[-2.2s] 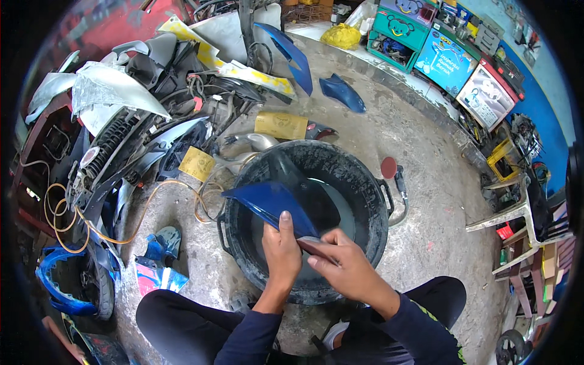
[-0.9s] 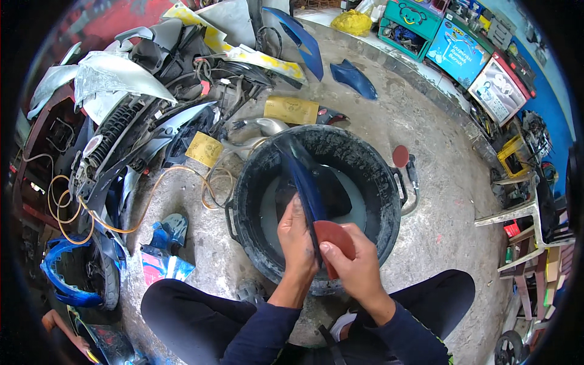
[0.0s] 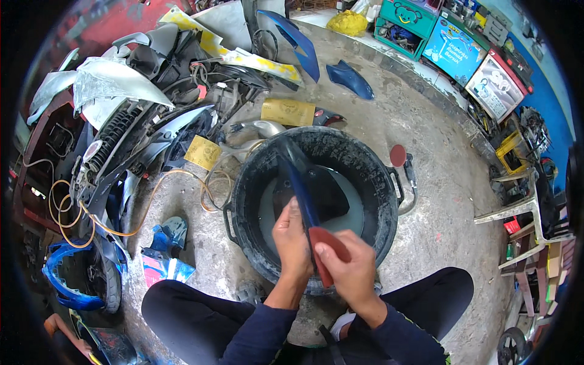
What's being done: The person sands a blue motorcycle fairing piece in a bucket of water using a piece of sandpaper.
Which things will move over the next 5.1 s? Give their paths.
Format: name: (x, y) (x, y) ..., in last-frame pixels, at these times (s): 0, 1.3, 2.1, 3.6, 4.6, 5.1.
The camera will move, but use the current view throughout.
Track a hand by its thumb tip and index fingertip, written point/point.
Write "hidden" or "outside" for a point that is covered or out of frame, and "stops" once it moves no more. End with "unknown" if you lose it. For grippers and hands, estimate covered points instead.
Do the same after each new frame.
red sandpaper with white backing: (328, 249) (328, 228) (325, 247) (324, 244) (320, 253) (321, 252)
left hand: (291, 200)/(306, 193) (295, 191)/(309, 187) (297, 192)/(310, 187) (294, 192)/(308, 184) (285, 192)/(295, 184) (288, 191)/(300, 185)
right hand: (321, 245)/(322, 236) (321, 229)/(320, 218) (318, 240)/(318, 230) (317, 244)/(318, 227) (314, 252)/(310, 239) (315, 245)/(312, 232)

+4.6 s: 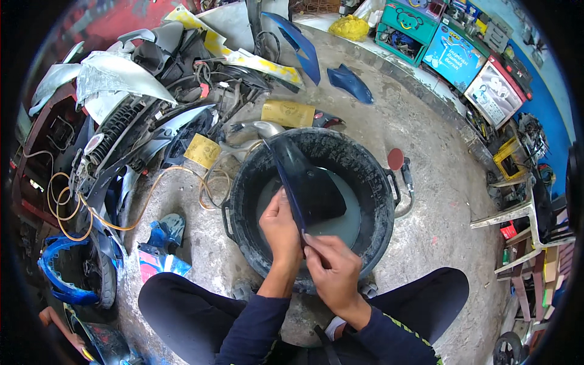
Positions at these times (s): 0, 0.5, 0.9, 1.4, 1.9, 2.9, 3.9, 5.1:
blue triangular fairing piece: (291, 192) (293, 191) (295, 187) (295, 189) (296, 195) (304, 195) (312, 180) (310, 175)
red sandpaper with white backing: (317, 250) (318, 249) (320, 238) (320, 241) (321, 253) (336, 213) (350, 217) (355, 170)
left hand: (284, 190)/(294, 183) (286, 189)/(298, 184) (290, 193)/(301, 188) (291, 195)/(302, 188) (289, 194)/(301, 188) (301, 196)/(315, 191) (295, 188)/(316, 181) (319, 211)/(321, 195)
right hand: (311, 249)/(307, 236) (312, 242)/(310, 229) (313, 232)/(311, 217) (312, 235)/(310, 221) (312, 242)/(311, 230) (328, 210)/(328, 201) (349, 205)/(344, 196) (353, 159)/(350, 151)

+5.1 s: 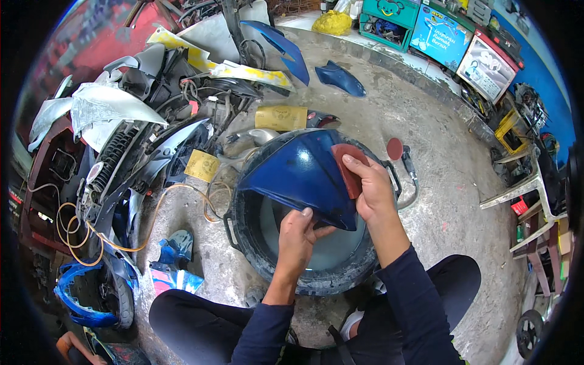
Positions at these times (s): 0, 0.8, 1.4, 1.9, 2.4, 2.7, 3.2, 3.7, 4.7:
blue triangular fairing piece: (304, 178) (268, 200) (262, 209) (258, 216) (259, 218) (259, 218) (258, 220) (258, 216) (261, 213)
red sandpaper with white backing: (349, 167) (322, 202) (326, 211) (324, 210) (326, 208) (324, 210) (322, 214) (318, 218) (323, 209)
left hand: (317, 213)/(318, 196) (287, 199)/(302, 188) (287, 207)/(299, 194) (286, 215)/(295, 199) (291, 216)/(306, 203) (293, 219)/(309, 202) (296, 217)/(314, 208) (292, 219)/(300, 201) (285, 215)/(299, 198)
right hand: (345, 156)/(342, 149) (331, 214)/(316, 198) (325, 218)/(319, 198) (324, 210)/(320, 198) (331, 205)/(324, 197) (330, 205)/(325, 199) (328, 212)/(321, 205) (332, 205)/(325, 198) (331, 207)/(324, 199)

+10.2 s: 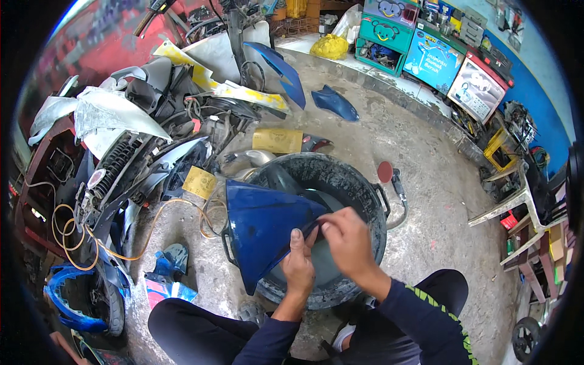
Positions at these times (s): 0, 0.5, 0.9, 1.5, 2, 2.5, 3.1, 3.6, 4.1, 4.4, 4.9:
blue triangular fairing piece: (266, 224) (261, 210) (264, 213) (268, 207) (266, 204) (267, 206) (276, 208) (284, 226) (292, 234) (289, 237) (297, 242)
red sandpaper with white backing: (323, 227) (334, 229) (328, 236) (332, 237) (338, 234) (331, 242) (327, 250) (320, 239) (339, 262) (312, 236) (328, 262)
left hand: (292, 229)/(301, 219) (274, 219)/(280, 204) (268, 219)/(280, 207) (272, 220)/(285, 205) (271, 223)/(283, 205) (273, 223)/(286, 207) (301, 234)/(305, 233) (297, 247)/(295, 246) (288, 251)/(279, 245) (284, 242)/(279, 243) (284, 238)/(279, 238)
right hand: (328, 224)/(324, 219) (336, 230)/(329, 204) (330, 246)/(311, 218) (337, 243)/(314, 223) (340, 239)/(324, 223) (334, 245)/(314, 226) (326, 255)/(310, 235) (322, 244)/(318, 232) (333, 254)/(332, 250) (313, 234)/(309, 225) (327, 253)/(322, 248)

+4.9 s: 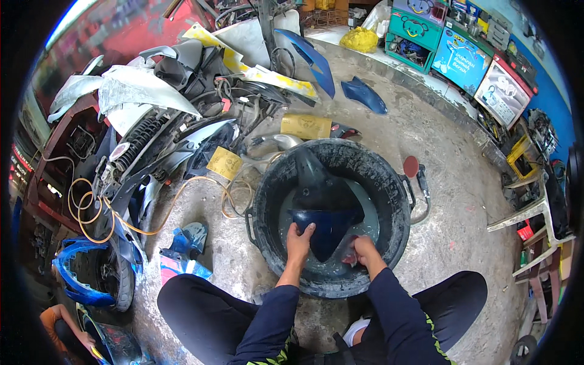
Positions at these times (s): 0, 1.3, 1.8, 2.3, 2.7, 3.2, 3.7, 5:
blue triangular fairing piece: (325, 228) (331, 216) (328, 218) (326, 220) (342, 215) (338, 216) (341, 216) (347, 240)
red sandpaper with white backing: (351, 253) (360, 205) (360, 209) (356, 211) (373, 197) (373, 190) (374, 192) (367, 203)
left hand: (312, 223)/(307, 223) (357, 222)/(360, 218) (349, 225)/(346, 248) (352, 223)/(354, 216) (354, 220)/(357, 206) (349, 229)/(350, 232) (348, 230)/(348, 241) (350, 225)/(346, 205)
right hand: (352, 243)/(348, 239) (353, 232)/(344, 208) (349, 234)/(342, 207) (346, 237)/(339, 208) (360, 213)/(358, 189) (362, 210)/(358, 184) (362, 211)/(359, 185) (357, 221)/(352, 200)

